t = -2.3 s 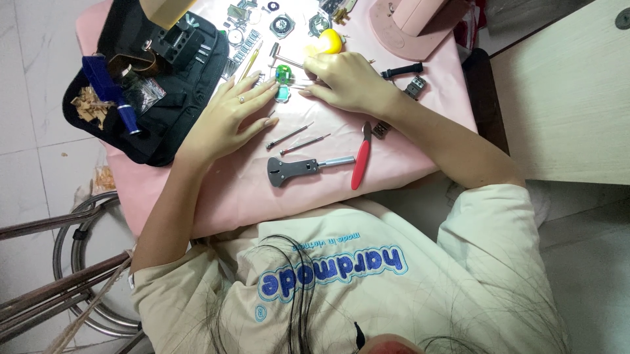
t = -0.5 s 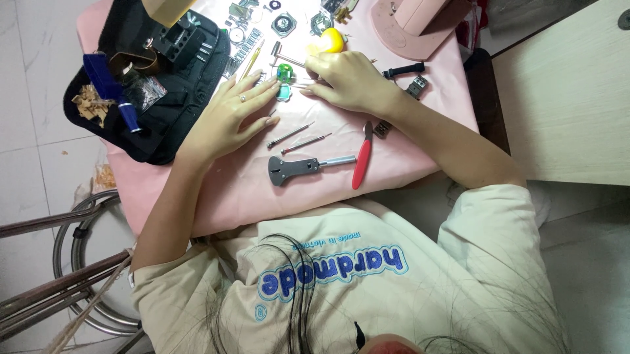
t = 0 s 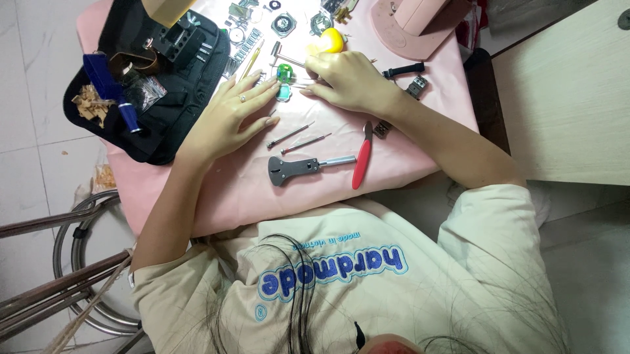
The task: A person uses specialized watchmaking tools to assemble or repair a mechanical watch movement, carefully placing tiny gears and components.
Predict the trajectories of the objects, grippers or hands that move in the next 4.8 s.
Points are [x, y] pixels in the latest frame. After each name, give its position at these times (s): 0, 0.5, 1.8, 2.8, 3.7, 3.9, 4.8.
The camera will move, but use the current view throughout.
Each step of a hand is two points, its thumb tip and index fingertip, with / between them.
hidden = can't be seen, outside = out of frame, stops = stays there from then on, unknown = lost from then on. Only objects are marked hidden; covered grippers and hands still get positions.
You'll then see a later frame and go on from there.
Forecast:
metal tweezers: [305, 84] [305, 79] [316, 68] [315, 64] [304, 82] [303, 80] [313, 69]
round green watch movement: [285, 72] [285, 74] [295, 62] [296, 52] stops
teal watch case back: [283, 92] [283, 92] [283, 92] [283, 92] [283, 92] [283, 100] [292, 105]
left hand: [275, 122]/[279, 85] [275, 122]/[280, 84] [265, 110]/[269, 82] [242, 95]/[248, 65] [252, 105]/[252, 71] [253, 106]/[251, 71] [254, 99]/[249, 76]
right hand: [305, 89]/[317, 77] [308, 82]/[318, 74] [317, 59]/[326, 53] [313, 64]/[322, 58] [311, 78]/[320, 75] [311, 75]/[318, 75] [317, 66]/[326, 64]

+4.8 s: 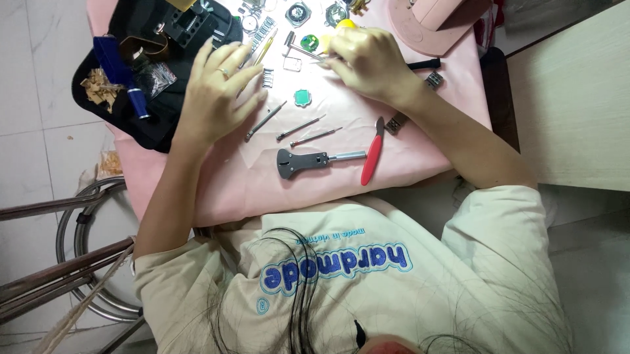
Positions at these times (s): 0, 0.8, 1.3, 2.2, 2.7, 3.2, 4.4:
metal tweezers: [325, 61] [330, 37] [336, 47] [322, 75] stops
teal watch case back: [302, 97] [302, 97] [302, 97] [302, 97] [302, 97] [304, 97] [294, 83]
left hand: [263, 89]/[260, 66] [266, 88]/[266, 68] [265, 88]/[267, 70] [266, 88]/[268, 68] [267, 90]/[272, 69] [281, 115]/[295, 103] [281, 98]/[287, 87]
right hand: [329, 58]/[338, 56] [340, 36]/[346, 35] [341, 47]/[350, 41] [332, 71]/[339, 66] [333, 68]/[340, 64] [334, 69]/[339, 65] [328, 67]/[339, 64]

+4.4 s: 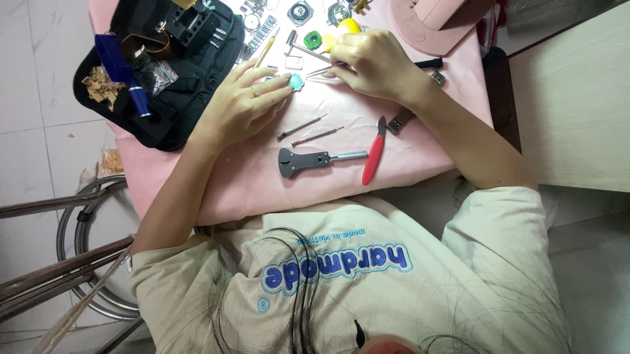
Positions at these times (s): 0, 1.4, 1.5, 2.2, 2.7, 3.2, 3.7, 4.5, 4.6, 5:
right hand: [330, 67]/[342, 64] [335, 57]/[332, 51] [335, 57]/[336, 51] [330, 69]/[344, 64] [326, 63]/[341, 61] [331, 64]/[342, 62] [333, 56]/[343, 58] [329, 61]/[343, 60] stops

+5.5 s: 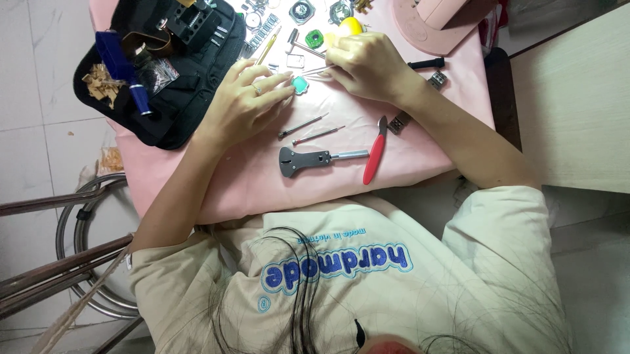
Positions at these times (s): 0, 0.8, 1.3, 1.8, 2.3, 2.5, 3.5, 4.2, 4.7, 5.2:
left hand: [285, 96]/[291, 86] [299, 104]/[299, 89] [292, 100]/[295, 89] stops

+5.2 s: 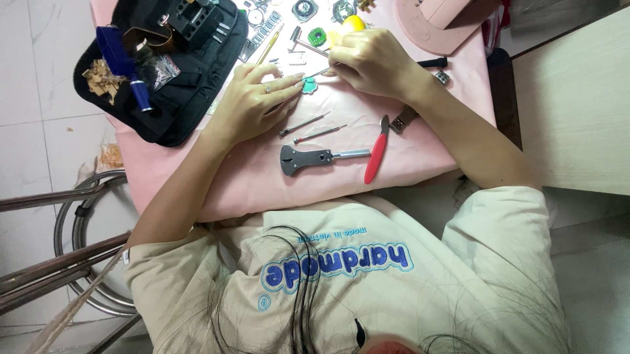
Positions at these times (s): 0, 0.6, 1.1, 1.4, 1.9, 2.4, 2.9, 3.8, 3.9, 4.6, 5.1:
left hand: [293, 98]/[302, 85] [293, 99]/[302, 84] [293, 99]/[302, 85] [293, 99]/[302, 85] [293, 98]/[301, 85] [291, 97]/[299, 84] [291, 97]/[299, 85] [289, 91]/[295, 80] [289, 90]/[293, 84] [288, 89]/[291, 83] [287, 93]/[289, 89]
right hand: [332, 61]/[345, 63] [335, 64]/[342, 65] [335, 64]/[343, 66] [336, 65]/[342, 65] [332, 68]/[342, 65] [333, 65]/[342, 67] [333, 65]/[342, 65] [320, 69]/[332, 65] [319, 69]/[330, 65] [317, 73]/[326, 67] [322, 74]/[331, 70]

